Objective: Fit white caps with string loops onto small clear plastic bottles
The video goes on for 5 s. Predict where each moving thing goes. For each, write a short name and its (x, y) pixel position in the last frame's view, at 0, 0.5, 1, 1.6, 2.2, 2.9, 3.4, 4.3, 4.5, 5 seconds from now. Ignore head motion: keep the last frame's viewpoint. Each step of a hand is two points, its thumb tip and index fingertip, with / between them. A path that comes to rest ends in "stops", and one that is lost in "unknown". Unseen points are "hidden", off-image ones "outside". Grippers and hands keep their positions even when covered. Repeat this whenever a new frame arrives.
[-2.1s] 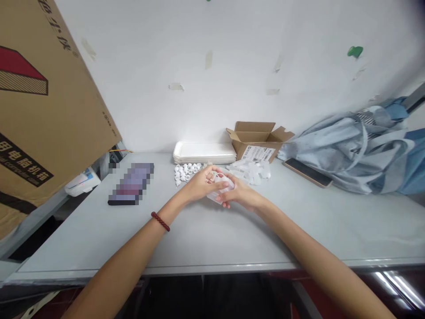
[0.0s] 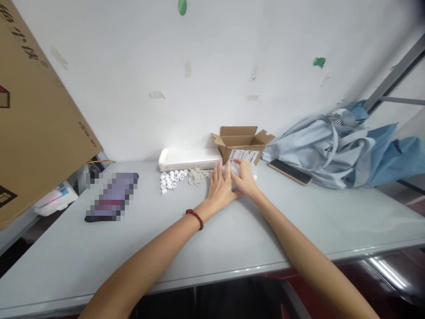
bunch of small clear plastic bottles: hidden hidden hidden hidden hidden hidden (248, 169) (210, 183) (208, 181) (205, 188)
left hand: (242, 193)/(229, 162) (242, 194)/(234, 169) (241, 194)/(236, 171) (241, 193)/(234, 172) (240, 193)/(232, 172) (237, 191)/(232, 171) (242, 190)/(235, 171) (204, 181)/(203, 190) (198, 176)/(199, 186) (202, 181)/(200, 190)
right hand: (230, 171)/(233, 162) (266, 166)/(257, 161) (273, 171)/(267, 168) (256, 165)/(250, 161) (268, 174)/(267, 176) (249, 185)/(255, 181) (243, 176)/(247, 173) (211, 188)/(210, 182) (213, 188)/(211, 183) (210, 193)/(207, 187)

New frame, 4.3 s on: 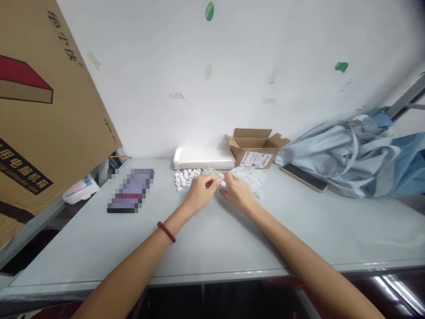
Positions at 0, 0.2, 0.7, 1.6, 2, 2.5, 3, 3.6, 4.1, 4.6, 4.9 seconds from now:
bunch of small clear plastic bottles: (224, 183) (222, 181) (220, 187) (223, 185) (223, 184) (229, 181) (227, 183) (228, 183) (229, 184) (224, 191) (223, 191)
white string loop: hidden hidden hidden hidden hidden hidden hidden (209, 196) (206, 195) (206, 204) (205, 205)
left hand: (221, 180)/(219, 188) (215, 175)/(214, 184) (218, 179)/(216, 188) (216, 186)/(220, 183) (221, 188)/(218, 193) (221, 184)/(221, 187) (221, 186)/(221, 189) (222, 184)/(219, 192) (213, 173)/(209, 183) (222, 188)/(219, 193) (220, 187)/(213, 196)
right hand: (225, 187)/(224, 182) (226, 188)/(225, 182) (224, 193)/(221, 187) (219, 197)/(220, 185) (217, 196)/(221, 178) (220, 194)/(224, 184) (218, 195)/(223, 184) (220, 195)/(221, 180) (222, 196)/(223, 177) (221, 206)/(215, 183) (221, 207)/(216, 179)

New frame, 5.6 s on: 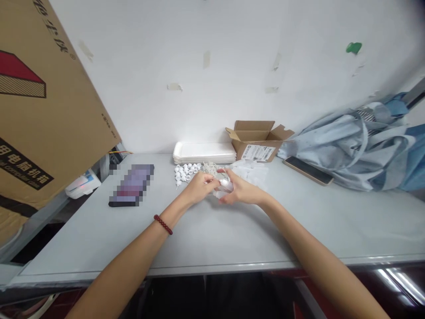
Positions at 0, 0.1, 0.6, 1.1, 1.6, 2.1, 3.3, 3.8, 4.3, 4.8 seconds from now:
handful of white caps: hidden hidden hidden (207, 185) (209, 186) (198, 177) (214, 186) (211, 185) (193, 173) (178, 164)
left hand: (220, 184)/(218, 192) (220, 184)/(219, 189) (220, 185)/(218, 190) (222, 190)/(220, 194) (224, 188)/(223, 192) (208, 167)/(207, 171) (228, 181)/(225, 186) (227, 179)/(222, 194) (224, 181)/(217, 192) (181, 158)/(181, 158)
right hand: (221, 202)/(218, 172) (221, 203)/(218, 172) (222, 206)/(217, 176) (224, 207)/(218, 177) (227, 203)/(221, 175) (226, 193)/(226, 166) (228, 182)/(227, 162) (229, 182)/(227, 162) (226, 184)/(225, 164) (227, 182)/(229, 162)

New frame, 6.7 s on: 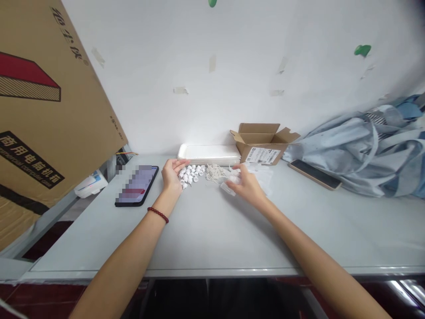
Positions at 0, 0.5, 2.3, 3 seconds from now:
bunch of small clear plastic bottles: (230, 183) (231, 182) (254, 162) (245, 168)
left hand: (176, 161)/(178, 164) (173, 161)/(177, 162) (202, 155)/(201, 168) (154, 180)/(155, 177)
right hand: (229, 181)/(232, 171) (226, 185)/(225, 178) (253, 163)/(252, 157) (238, 170)/(244, 161)

